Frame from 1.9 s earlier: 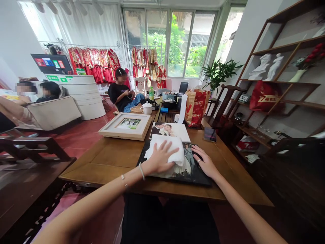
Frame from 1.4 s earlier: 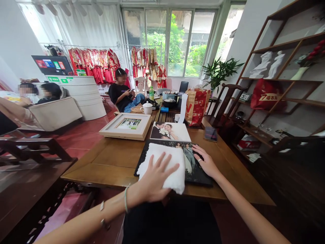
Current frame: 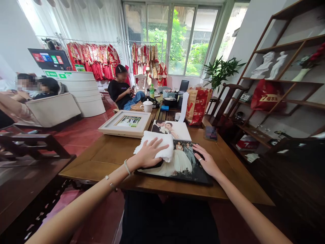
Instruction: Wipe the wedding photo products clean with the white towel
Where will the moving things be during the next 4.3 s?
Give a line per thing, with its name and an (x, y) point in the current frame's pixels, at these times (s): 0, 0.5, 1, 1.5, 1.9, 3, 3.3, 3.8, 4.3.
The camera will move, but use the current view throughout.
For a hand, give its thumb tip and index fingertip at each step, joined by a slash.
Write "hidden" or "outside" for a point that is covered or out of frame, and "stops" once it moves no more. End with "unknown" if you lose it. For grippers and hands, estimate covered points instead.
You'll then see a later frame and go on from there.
white towel: (155, 146) (159, 149) (166, 156) (170, 154) (179, 163) (187, 160) (186, 145) (188, 169) (183, 154)
left hand: (160, 158)/(168, 146) (164, 164)/(172, 149) (174, 175)/(182, 156) (179, 173)/(184, 153) (191, 187)/(195, 161) (207, 179)/(199, 156) (201, 158)/(197, 142) (205, 194)/(204, 166) (199, 169)/(195, 150)
right hand: (194, 153)/(191, 147) (198, 153)/(194, 147) (199, 152)/(195, 147) (197, 153)/(193, 147) (197, 153)/(193, 147) (199, 151)/(194, 145) (204, 150)/(199, 142) (202, 149)/(197, 144) (199, 152)/(194, 145)

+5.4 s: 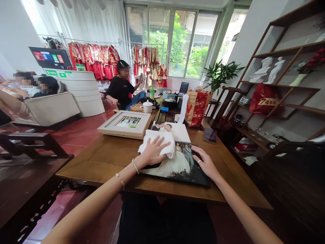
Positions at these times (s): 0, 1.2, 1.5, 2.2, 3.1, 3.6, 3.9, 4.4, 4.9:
white towel: (158, 143) (163, 153) (160, 146) (159, 155) (161, 164) (164, 144) (162, 147) (162, 158) (162, 150)
left hand: (166, 154)/(170, 143) (173, 167)/(177, 151) (169, 158)/(172, 144) (168, 171)/(173, 153) (167, 182)/(177, 161) (171, 155)/(175, 143) (168, 156)/(174, 145) (170, 174)/(178, 157) (170, 163)/(175, 149)
right hand: (193, 155)/(190, 148) (199, 154)/(195, 146) (198, 155)/(194, 147) (202, 154)/(198, 148) stops

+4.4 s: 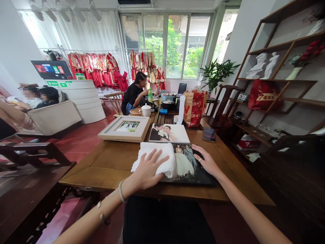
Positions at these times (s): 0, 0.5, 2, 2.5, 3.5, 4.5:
white towel: (155, 159) (155, 152) (157, 146) (165, 163) (177, 152) (178, 148)
left hand: (162, 174)/(169, 158) (163, 163)/(168, 150) (164, 154)/(168, 145) (175, 182)/(181, 163) (191, 166)/(189, 151) (189, 161)/(190, 148)

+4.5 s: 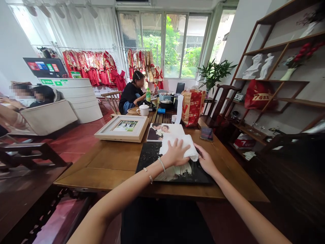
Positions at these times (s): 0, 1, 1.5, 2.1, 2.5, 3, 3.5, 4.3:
white towel: (179, 146) (177, 146) (183, 167) (180, 153) (180, 163) (176, 154) (174, 156) (164, 160)
left hand: (190, 159)/(190, 146) (190, 159)/(187, 144) (201, 190)/(198, 164) (194, 168)/(191, 150) (195, 184)/(195, 161) (189, 171)/(189, 152) (186, 172)/(187, 154) (172, 180)/(179, 160)

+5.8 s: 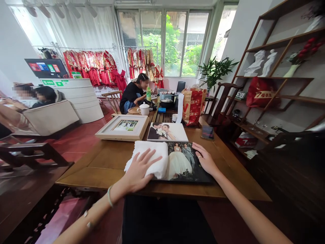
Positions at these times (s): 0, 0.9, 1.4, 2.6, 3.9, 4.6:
white towel: (148, 159) (171, 164) (179, 148) (110, 158) stops
dark wedding photo panel with white back and stand: (172, 161) (172, 161) (172, 161) (172, 160) (182, 118) (184, 154)
left hand: (154, 174)/(163, 158) (183, 188)/(186, 163) (192, 162)/(190, 147) (142, 169)/(145, 161) (167, 154)/(160, 121) (209, 210)/(221, 178)
right hand: (195, 152)/(189, 146) (193, 152)/(187, 147) (195, 149)/(190, 142) (194, 151)/(195, 144) (196, 127)/(178, 125) (217, 145)/(201, 142)

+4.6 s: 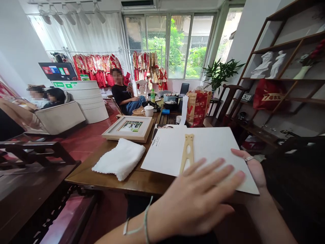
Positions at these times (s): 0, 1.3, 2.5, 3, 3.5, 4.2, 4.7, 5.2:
white towel: (120, 158) (120, 158) (120, 158) (145, 149) (160, 148) (164, 148) (169, 174) (172, 150)
dark wedding photo panel with white back and stand: (196, 155) (182, 163) (185, 164) stops
left hand: (228, 203)/(239, 175) (160, 186)/(152, 156) (130, 172)/(138, 153) (141, 163)/(149, 154) (166, 159)/(173, 147) (173, 156)/(177, 146) (180, 195)/(189, 171) (183, 159)/(186, 146)
right hand: (230, 146)/(213, 143) (205, 158)/(207, 156) (203, 162)/(201, 154) (203, 161)/(201, 153) (204, 162)/(201, 153) (201, 162)/(199, 153) (204, 162)/(200, 153) (204, 161)/(202, 152)

